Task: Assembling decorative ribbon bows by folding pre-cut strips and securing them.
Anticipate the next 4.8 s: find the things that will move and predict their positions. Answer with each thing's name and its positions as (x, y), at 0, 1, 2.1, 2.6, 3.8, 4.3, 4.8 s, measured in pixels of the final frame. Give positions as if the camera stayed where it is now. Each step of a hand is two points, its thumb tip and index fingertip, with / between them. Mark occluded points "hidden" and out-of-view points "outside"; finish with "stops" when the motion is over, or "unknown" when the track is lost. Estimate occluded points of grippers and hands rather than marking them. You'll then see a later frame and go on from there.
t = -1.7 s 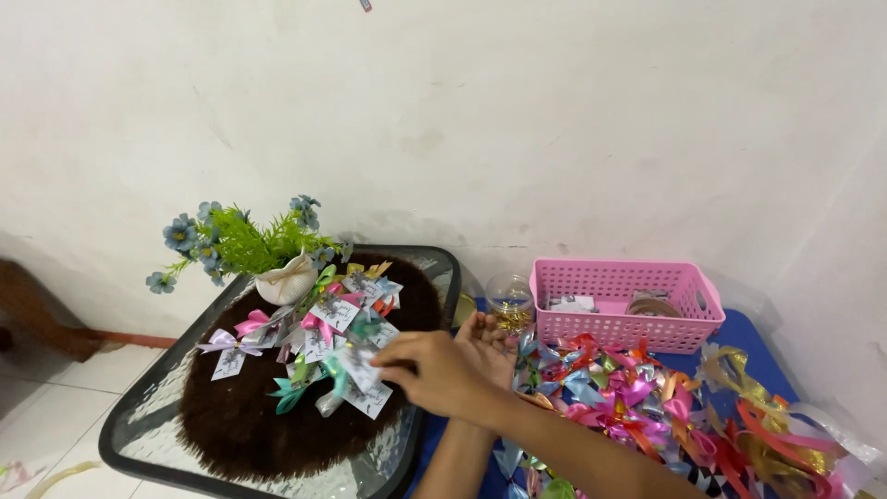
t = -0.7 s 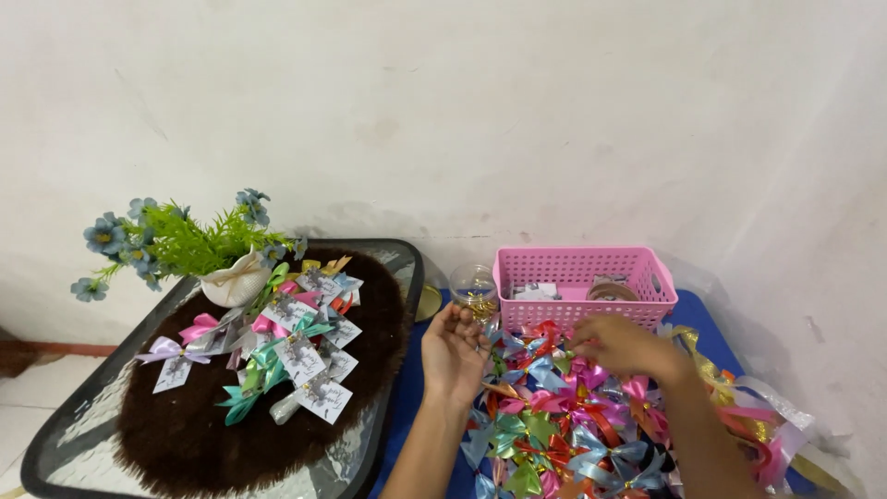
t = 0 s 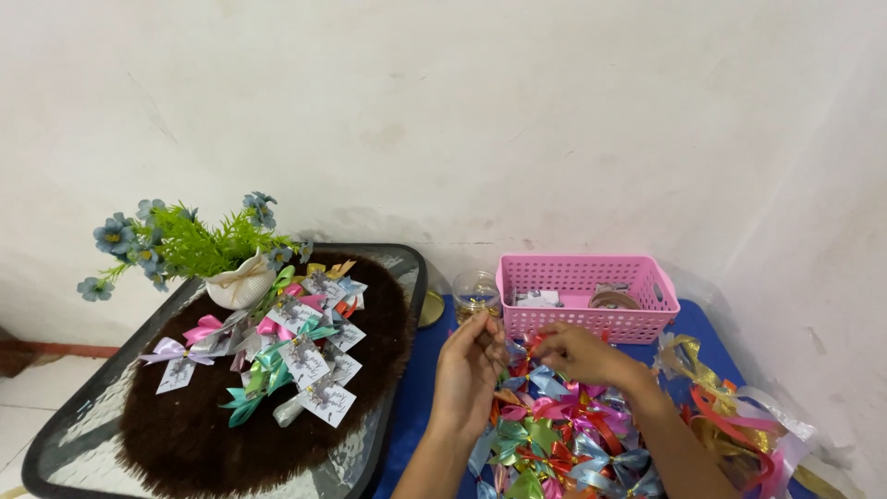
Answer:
red ribbon bow: hidden (570, 342) (610, 397) (606, 412) (592, 400) (573, 374) (582, 360)
left hand: (484, 315)/(491, 333) (572, 368)/(575, 360) (584, 410)/(588, 417) (586, 432)/(600, 441) (590, 400)/(591, 397) (560, 375)/(558, 376) (567, 371)/(566, 357)
right hand: (541, 361)/(533, 360) (631, 341)/(598, 326) (642, 415)/(631, 362) (616, 419)/(602, 403) (611, 402)/(603, 397) (580, 384)/(572, 383) (574, 384)/(620, 367)

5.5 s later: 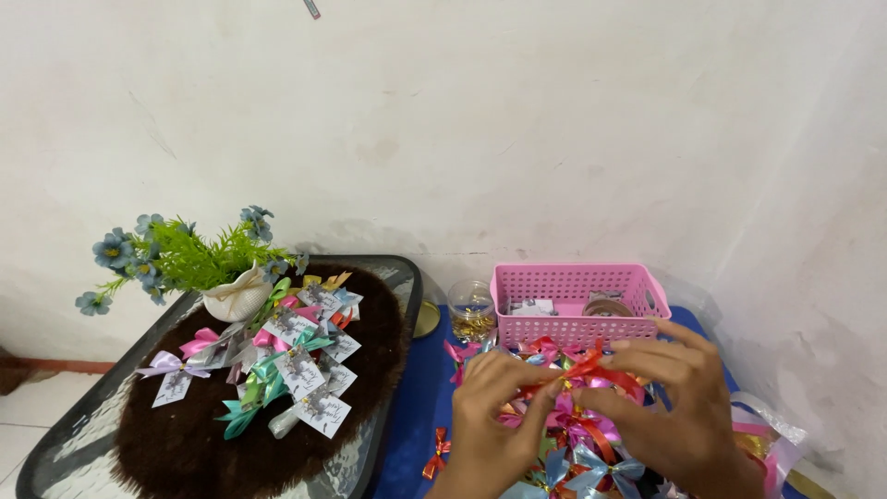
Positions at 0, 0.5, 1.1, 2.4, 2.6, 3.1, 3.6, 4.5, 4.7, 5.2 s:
red ribbon bow: (574, 370) (547, 348) (544, 350) (554, 345) (552, 346) (546, 343) (521, 320) (534, 344) (541, 347) (540, 352)
small printed photo tag: hidden hidden hidden hidden hidden hidden (590, 316) (553, 376) (549, 373) (548, 381)
left hand: (560, 385)/(560, 378) (526, 359)/(528, 355) (529, 356)/(529, 354) (529, 350)/(531, 351) (529, 352)/(532, 353) (523, 349)/(526, 353) (502, 332)/(506, 332) (517, 357)/(519, 354) stops
right hand: (575, 395)/(599, 365) (564, 385)/(577, 350) (542, 377)/(541, 373) (566, 273)/(570, 270) (557, 307)/(559, 307) (561, 306)/(564, 306) (609, 300)/(610, 304) (566, 377)/(568, 359) (564, 378)/(565, 358) (566, 384)/(561, 367)

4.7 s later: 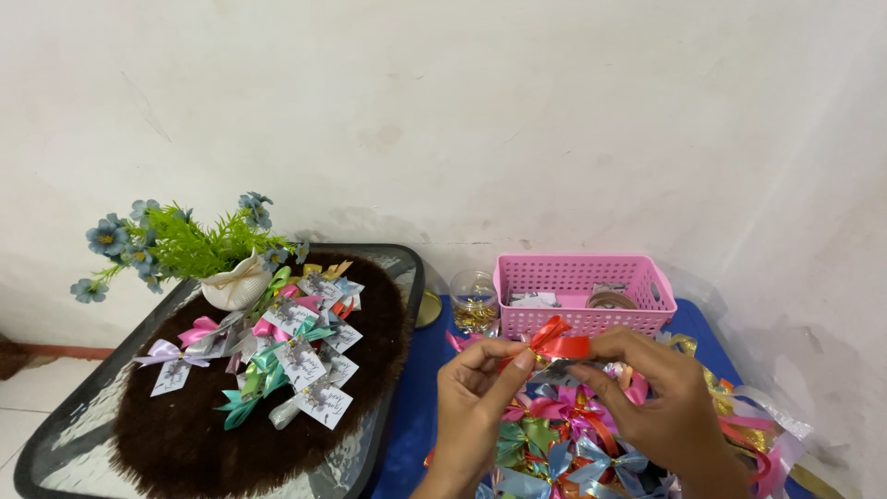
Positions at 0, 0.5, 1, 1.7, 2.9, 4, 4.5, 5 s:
red ribbon bow: (549, 344) (547, 349) (546, 353) (563, 354) (557, 364) (557, 374) (551, 372) (567, 371)
small printed photo tag: (557, 370) (557, 380) (558, 385) (579, 379) (585, 402) (575, 399) (571, 399) (579, 407)
left hand: (530, 357)/(530, 350) (530, 356)/(530, 354) (532, 362)/(535, 357) (544, 366)/(542, 362) (561, 377)/(563, 374) (552, 378)/(547, 379) (555, 377)/(545, 382) (559, 378)/(556, 381)
right hand: (572, 376)/(573, 356) (574, 382)/(570, 365) (580, 380)/(578, 365) (579, 383)/(581, 371) (566, 365)/(565, 368) (569, 370)/(563, 365) (580, 363)/(556, 365) (567, 378)/(558, 359)

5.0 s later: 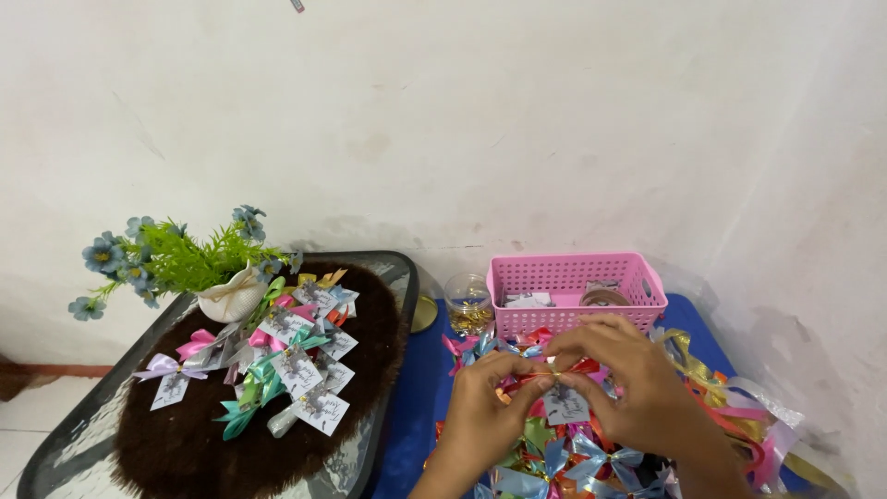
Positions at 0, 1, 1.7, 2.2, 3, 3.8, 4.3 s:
red ribbon bow: (552, 369) (535, 318) (314, 328) (276, 311) stops
small printed photo tag: (565, 403) (530, 344) (326, 341) (275, 333) stops
light blue ribbon bow: hidden hidden hidden hidden hidden (532, 338) (549, 359)
left hand: (550, 377)/(548, 380) (503, 333)/(498, 306) (483, 341)/(490, 330) (475, 339)/(481, 332) (490, 335)/(499, 329) (518, 346)/(480, 296) (536, 366)/(512, 312)
right hand: (557, 376)/(548, 358) (547, 360)/(557, 320) (351, 342)/(345, 334) (309, 323)/(301, 322) (559, 357)/(550, 354) (569, 360)/(547, 360) (573, 381)/(565, 363)

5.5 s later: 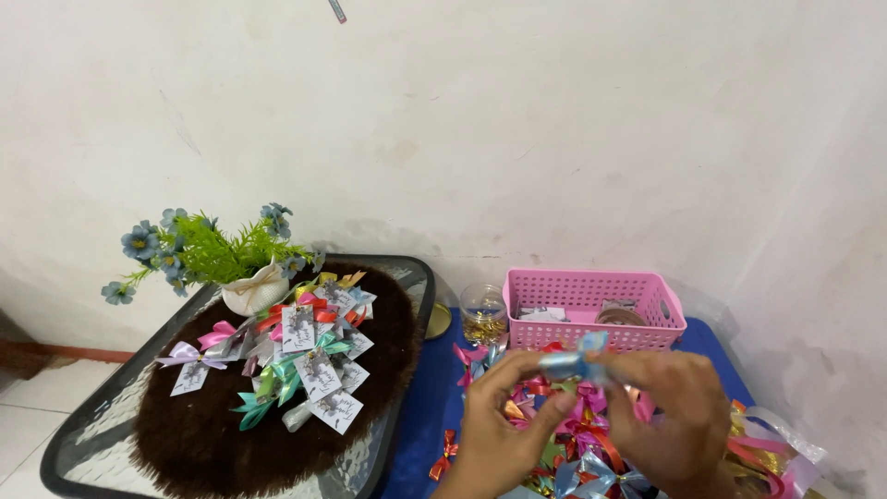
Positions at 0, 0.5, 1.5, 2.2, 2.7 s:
light blue ribbon bow: (579, 365) (574, 390) (551, 376) (556, 377) (542, 358)
left hand: (574, 391)/(571, 368) (567, 402)/(586, 379) (546, 372)/(547, 381) (557, 374)/(560, 376) (537, 354)/(538, 357)
right hand: (604, 375)/(600, 358) (602, 386)/(611, 335) (568, 438)/(567, 415) (573, 399)/(577, 349) (560, 385)/(583, 319)

